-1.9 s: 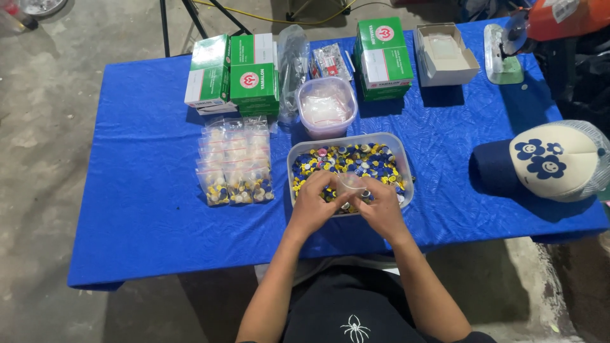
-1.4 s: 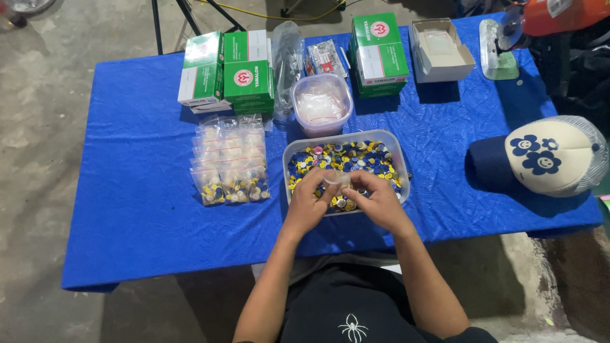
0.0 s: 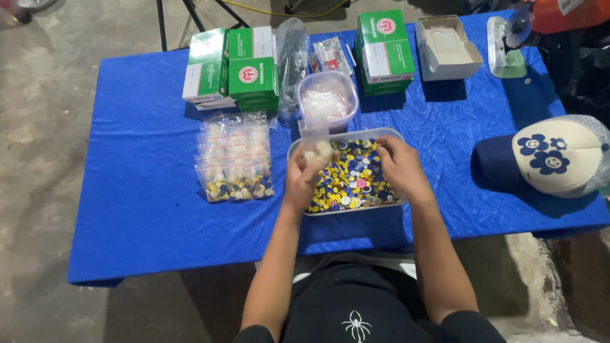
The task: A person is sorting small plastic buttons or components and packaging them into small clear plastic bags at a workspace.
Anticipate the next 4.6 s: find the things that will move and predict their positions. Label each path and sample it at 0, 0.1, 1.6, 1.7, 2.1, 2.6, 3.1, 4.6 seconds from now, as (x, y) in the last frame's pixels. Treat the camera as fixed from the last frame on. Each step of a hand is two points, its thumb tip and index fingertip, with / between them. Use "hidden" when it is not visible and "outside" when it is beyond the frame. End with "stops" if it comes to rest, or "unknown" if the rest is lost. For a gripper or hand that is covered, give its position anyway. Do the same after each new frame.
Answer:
small clear zip bag: (315, 144) (314, 143) (321, 151) (321, 151) (326, 156) (344, 165) (349, 168) (355, 158)
left hand: (327, 157)/(327, 151) (321, 157)/(321, 150) (325, 154)/(320, 136) (326, 156)/(321, 136) (337, 160)/(325, 141) (357, 174)/(343, 151) (360, 179)/(348, 155) (347, 169)/(345, 152)
right hand: (380, 145)/(376, 139) (375, 151)/(375, 150) (341, 168)/(336, 163) (342, 169)/(338, 161) (363, 164)/(356, 141) (370, 151)/(365, 131) (358, 153)/(340, 155) (354, 178)/(351, 173)

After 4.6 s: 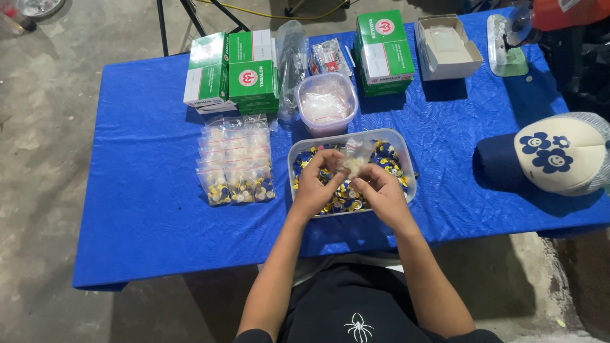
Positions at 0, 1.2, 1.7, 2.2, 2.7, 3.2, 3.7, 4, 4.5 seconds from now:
small clear zip bag: (354, 160) (208, 197) (213, 190) stops
small clear zip bag: hidden hidden hidden hidden hidden (328, 149) (327, 167) (330, 171) (332, 171)
left hand: (346, 171)/(343, 154) (215, 203)/(199, 199) (215, 200)/(193, 188) (229, 202)/(199, 184) (330, 148)/(317, 134) (336, 159)/(336, 153) (339, 180)/(335, 178) (341, 184)/(337, 182) (343, 189)/(341, 185)
right hand: (353, 180)/(350, 175) (353, 182)/(349, 172) (353, 183)/(349, 173) (353, 183)/(350, 174) (344, 177)/(343, 169) (356, 172)/(356, 169) (352, 169)/(354, 170) (343, 179)/(347, 179) (341, 184)/(351, 187)

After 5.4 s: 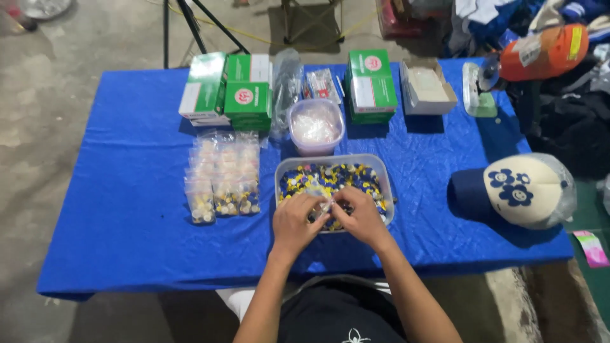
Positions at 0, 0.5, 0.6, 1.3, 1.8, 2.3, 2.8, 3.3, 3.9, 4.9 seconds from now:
small clear zip bag: (319, 198) (320, 193) (321, 193) (319, 188) (321, 184) (322, 187) (336, 195) (331, 200) (327, 193) (329, 183)
left hand: (331, 215)/(325, 203) (334, 218)/(326, 199) (336, 219)/(326, 199) (331, 213)/(319, 212) (325, 210)/(320, 203) (317, 203)/(316, 197) (320, 208)/(316, 208) (319, 206)/(316, 209) (323, 203)/(314, 210) (323, 198)/(313, 209)
right hand: (329, 204)/(333, 204) (337, 197)/(338, 198) (338, 198)/(337, 198) (336, 199)/(335, 197) (332, 203)/(331, 205) (342, 189)/(338, 176) (349, 187)/(346, 174) (334, 210)/(323, 190) (325, 207)/(321, 197) (327, 200)/(324, 201)

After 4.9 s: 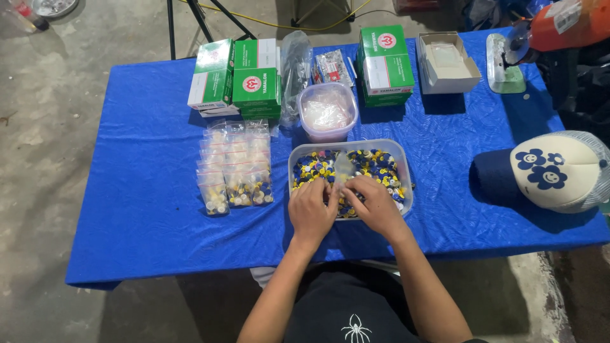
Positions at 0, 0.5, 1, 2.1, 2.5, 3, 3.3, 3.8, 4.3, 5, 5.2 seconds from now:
small clear zip bag: (343, 171) (343, 176) (347, 190) (342, 190) (318, 181) (329, 186) (328, 190) (322, 183) (325, 184) stops
left hand: (338, 187)/(328, 198) (352, 196)/(335, 180) (330, 185)/(328, 190) (353, 207)/(348, 171) (341, 189)/(321, 161) (347, 198)/(335, 168) (342, 192)/(338, 180) (342, 189)/(327, 171) stops
right hand: (342, 189)/(339, 190) (357, 181)/(353, 185) (370, 189)/(363, 199) (354, 184)/(350, 194) (350, 178)/(354, 166) (352, 187)/(344, 180) (348, 192)/(337, 188) (356, 161)/(365, 159) (343, 175)/(339, 154) (350, 175)/(342, 170) (349, 172)/(342, 167)

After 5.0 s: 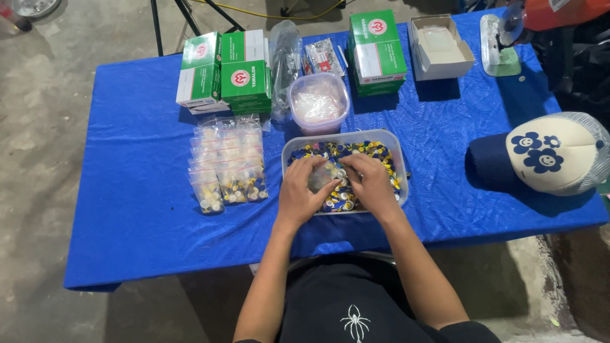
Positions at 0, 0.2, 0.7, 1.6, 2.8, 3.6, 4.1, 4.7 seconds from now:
small clear zip bag: (323, 176) (323, 175) (324, 177) (322, 176) (320, 177) (316, 173) (298, 166) (298, 168)
left hand: (341, 182)/(326, 161) (342, 182)/(326, 161) (341, 183)/(327, 161) (339, 185)/(324, 159) (339, 185)/(321, 161) (333, 178)/(315, 158) (313, 168)/(294, 153) (314, 170)/(296, 156)
right hand: (346, 166)/(338, 161) (345, 163)/(337, 158) (352, 162)/(344, 154) (373, 138)/(365, 137) (351, 161)/(355, 147) (378, 174)/(381, 140) (343, 181)/(330, 168) (340, 183)/(331, 163)

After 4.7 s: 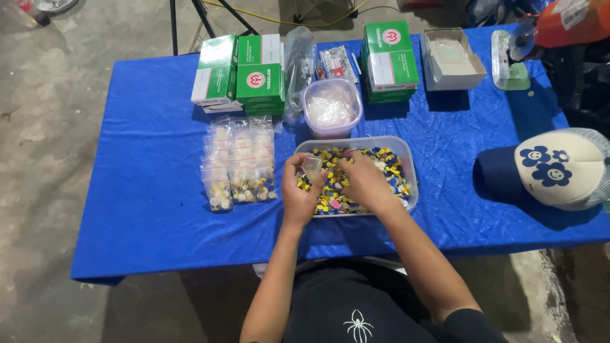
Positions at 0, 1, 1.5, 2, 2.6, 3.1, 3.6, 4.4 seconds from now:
small clear zip bag: (311, 170) (324, 172) (324, 172) (326, 174) (330, 175) (337, 180) (338, 184) (337, 186)
left hand: (326, 172)/(309, 157) (340, 176)/(319, 162) (340, 175)/(319, 163) (343, 177)/(322, 163) (347, 181)/(326, 162) (356, 191)/(334, 167) (357, 194)/(339, 170) (358, 196)/(340, 170)
right hand: (348, 187)/(340, 167) (363, 185)/(362, 161) (364, 198)/(351, 162) (367, 167)/(360, 157) (365, 166)/(362, 152) (358, 171)/(364, 155) (364, 169)/(356, 164) (352, 170)/(345, 169)

